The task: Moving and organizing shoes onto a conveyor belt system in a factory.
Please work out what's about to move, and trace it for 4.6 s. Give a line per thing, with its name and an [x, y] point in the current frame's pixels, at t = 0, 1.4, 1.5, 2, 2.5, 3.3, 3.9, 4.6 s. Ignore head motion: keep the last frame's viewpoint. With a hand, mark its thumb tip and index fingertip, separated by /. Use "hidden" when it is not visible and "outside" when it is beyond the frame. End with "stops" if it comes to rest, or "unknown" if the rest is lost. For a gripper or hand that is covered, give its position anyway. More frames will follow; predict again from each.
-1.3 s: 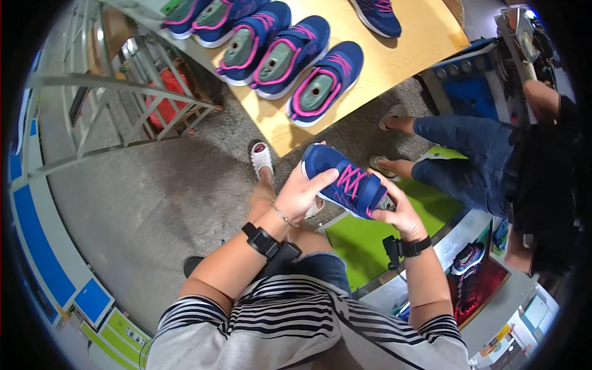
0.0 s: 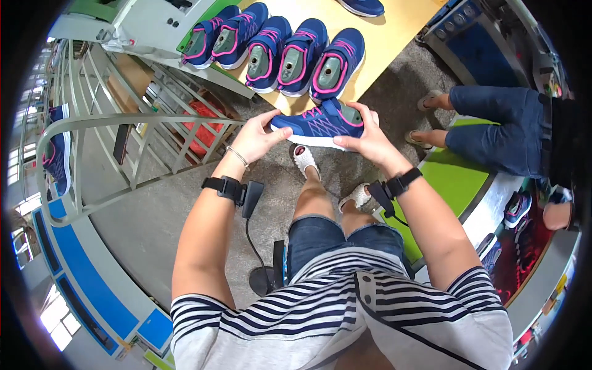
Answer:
navy sneaker with pink laces: [317, 124] [321, 123] [322, 122] [315, 121] [328, 123] [306, 147] [329, 132] [308, 115]
left hand: [291, 130]/[281, 111] [292, 133]/[290, 110] [299, 135]/[294, 112] [296, 136]/[288, 110] [321, 145]/[293, 103] [268, 115]/[274, 117] [322, 123]/[293, 115] [304, 150]/[255, 113]
right hand: [334, 142]/[348, 104] [336, 139]/[350, 108] [334, 139]/[349, 108] [322, 141]/[343, 105] [339, 136]/[364, 102] [344, 155]/[340, 118] [340, 123]/[351, 112] [347, 113]/[338, 111]

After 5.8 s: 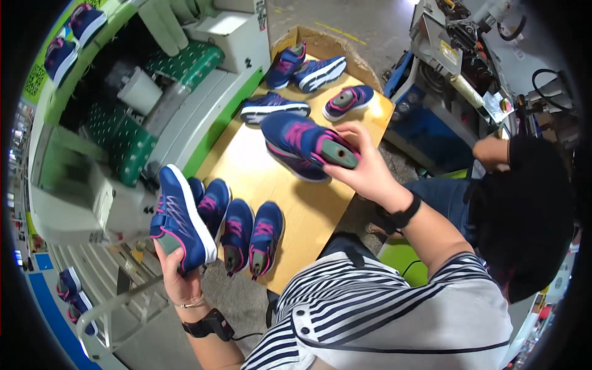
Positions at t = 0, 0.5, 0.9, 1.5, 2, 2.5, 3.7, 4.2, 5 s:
navy sneaker with pink laces: [305, 139] [207, 55] [153, 44] hidden hidden hidden hidden hidden hidden
navy sneaker with pink laces: [183, 220] [148, 175] [103, 120] hidden hidden hidden hidden hidden hidden
navy sneaker with pink laces: [266, 238] [266, 238] [266, 238] [266, 238] [266, 238] [266, 238] [266, 238] [277, 233] [293, 225]
navy sneaker with pink laces: [301, 166] [301, 166] [303, 160] [306, 150] [322, 145] [253, 177] [104, 107] stops
navy sneaker with pink laces: [348, 102] [348, 102] [348, 102] [347, 106] [340, 136] [320, 159] [161, 44] hidden hidden
navy sneaker with pink laces: hidden hidden hidden hidden hidden hidden [298, 128] [321, 146] [132, 128]
left hand: [177, 250]/[162, 222] [140, 194]/[127, 168] [105, 137]/[106, 111] [280, 161]/[291, 136] [289, 167]/[270, 155] [252, 206]/[242, 185] [223, 225]/[216, 210] [317, 170]/[307, 141] [136, 121]/[135, 127]
right hand: [328, 168]/[338, 128] [223, 64]/[235, 35] [163, 56]/[166, 44] [341, 103]/[358, 95] [349, 167]/[352, 130] [329, 169]/[336, 148] [311, 110]/[331, 95] [335, 159]/[334, 146] [312, 234]/[312, 206]

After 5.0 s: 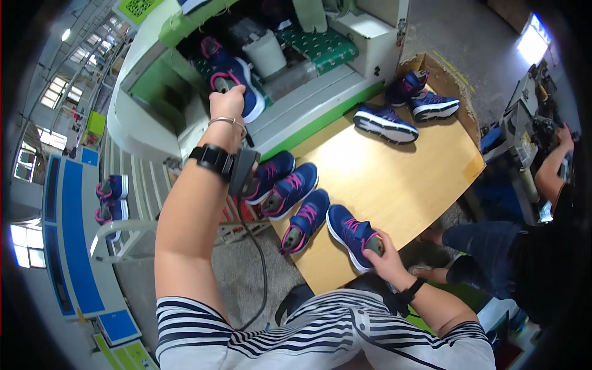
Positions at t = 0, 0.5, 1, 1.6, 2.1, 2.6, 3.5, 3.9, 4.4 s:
navy sneaker with pink laces: [353, 237] [289, 21] [285, 26] [285, 26] [285, 26] hidden hidden hidden hidden
navy sneaker with pink laces: [305, 221] [305, 221] [305, 221] [304, 215] [333, 234] [309, 24] [299, 34] [299, 34] hidden
navy sneaker with pink laces: [386, 124] [386, 124] [375, 127] [216, 226] [245, 155] [235, 98] [219, 71] stops
navy sneaker with pink laces: [434, 106] [434, 106] [434, 106] [434, 106] [434, 106] [434, 106] [412, 121] [348, 236] [298, 245]
navy sneaker with pink laces: [235, 87] [223, 72] [223, 72] [223, 72] [223, 72] [223, 72] hidden hidden hidden
navy sneaker with pink laces: hidden hidden hidden [451, 162] [451, 162] [451, 162] [424, 198] [406, 212] [357, 220]
left hand: [242, 83]/[238, 88] [246, 95]/[216, 88] [260, 238]/[256, 223] [213, 246]/[194, 218] [251, 167]/[216, 143] [240, 85]/[215, 80] [407, 134]/[414, 103] [349, 238]/[337, 223] [307, 257]/[283, 237]
right hand: [366, 252]/[376, 226] [300, 41]/[305, 19] [378, 157]/[393, 125] [277, 236]/[292, 203] [344, 250]/[350, 217] [308, 44]/[321, 22] [417, 224]/[430, 195] [396, 221]/[401, 208] [358, 236]/[354, 214]

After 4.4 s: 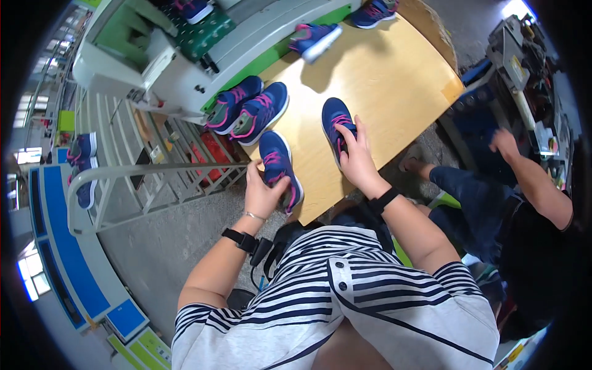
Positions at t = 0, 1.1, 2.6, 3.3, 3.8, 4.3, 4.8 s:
navy sneaker with pink laces: [260, 113] [303, 67] hidden outside stops
navy sneaker with pink laces: [233, 104] [233, 104] [266, 113] [287, 122] [211, 35] [204, 30] [195, 10]
navy sneaker with pink laces: [279, 169] [221, 135] [188, 10] [188, 10] [188, 10] hidden hidden
navy sneaker with pink laces: [339, 128] [339, 133] [339, 133] [352, 130] outside outside outside
navy sneaker with pink laces: [314, 41] [314, 41] [314, 41] [314, 41] [314, 41] [314, 41] [327, 60]
navy sneaker with pink laces: hidden hidden [350, 21] [350, 21] [350, 21] [350, 21] [375, 59]
left hand: [290, 179]/[262, 162] [213, 166]/[202, 131] [274, 131]/[253, 118] [285, 126]/[276, 107] [224, 45]/[186, 34] [205, 28]/[172, 30] [351, 77]/[320, 55]
right hand: [342, 153]/[335, 127] [314, 73]/[327, 48] [320, 159]/[336, 127] [368, 143]/[371, 123] outside outside [397, 37]/[378, 43]

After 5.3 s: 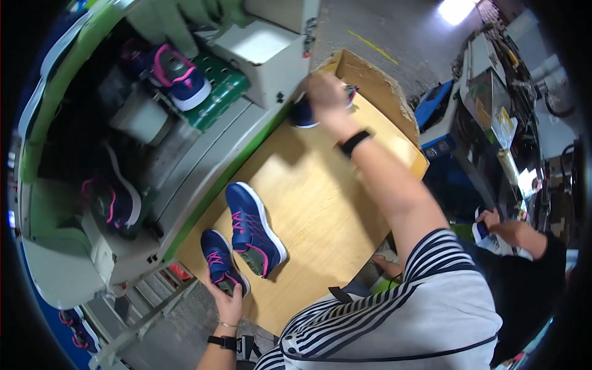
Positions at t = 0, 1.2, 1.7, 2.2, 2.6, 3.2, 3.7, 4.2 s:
navy sneaker with pink laces: [313, 106] [260, 219] [260, 219] [260, 219] [260, 219] [230, 253] [208, 275] [207, 264]
navy sneaker with pink laces: [223, 263] [137, 264] [131, 213] [118, 207] [105, 218] [105, 218] [105, 218] hidden
navy sneaker with pink laces: [254, 229] [286, 280] [258, 182] [196, 72] [183, 79] [183, 79] [183, 79] hidden
navy sneaker with pink laces: hidden [262, 171] [262, 171] [262, 171] [262, 171] [257, 239] [232, 269] [238, 257]
navy sneaker with pink laces: hidden hidden hidden hidden hidden [340, 158] [340, 158] [293, 202]
left hand: [237, 289]/[207, 271] [144, 281]/[107, 254] [143, 223]/[102, 211] [125, 209]/[95, 198] [231, 261]/[182, 246] [249, 281]/[216, 262] [235, 290]/[200, 284] [253, 277]/[236, 256]
right hand: [303, 121]/[295, 110] [306, 302]/[287, 282] [266, 226]/[279, 168] [195, 111]/[203, 71] [301, 201]/[322, 169] [263, 264]/[271, 223] [246, 271]/[234, 236] [293, 191]/[295, 168]

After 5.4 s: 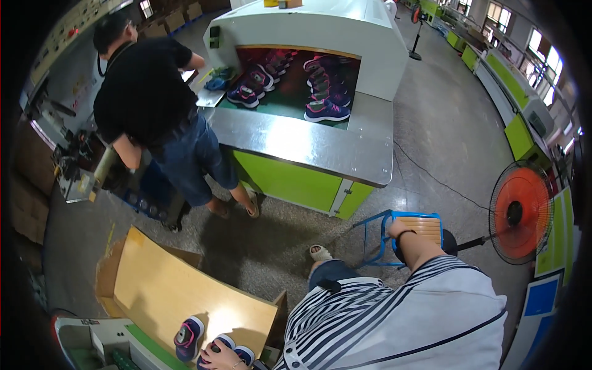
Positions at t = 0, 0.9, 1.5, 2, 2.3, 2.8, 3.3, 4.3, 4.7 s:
navy sneaker with pink laces: [327, 111] [327, 111] [327, 116] [324, 102] [283, 140] [283, 275] [275, 277] [251, 276] [259, 271]
left hand: [218, 339]/[209, 346] [217, 340]/[204, 346] [289, 323]/[273, 327] [319, 305]/[312, 309] [304, 245]/[277, 246] [269, 283]/[272, 279] [269, 284]/[272, 282] [258, 285]/[250, 271] [257, 281]/[251, 277]
right hand: [387, 229]/[388, 229] [378, 239]/[380, 238] [344, 124]/[349, 112] [331, 110]/[336, 99] [290, 146]/[273, 139] [308, 257]/[279, 258] [299, 257]/[279, 252] [284, 235]/[258, 257] [272, 238]/[251, 250]

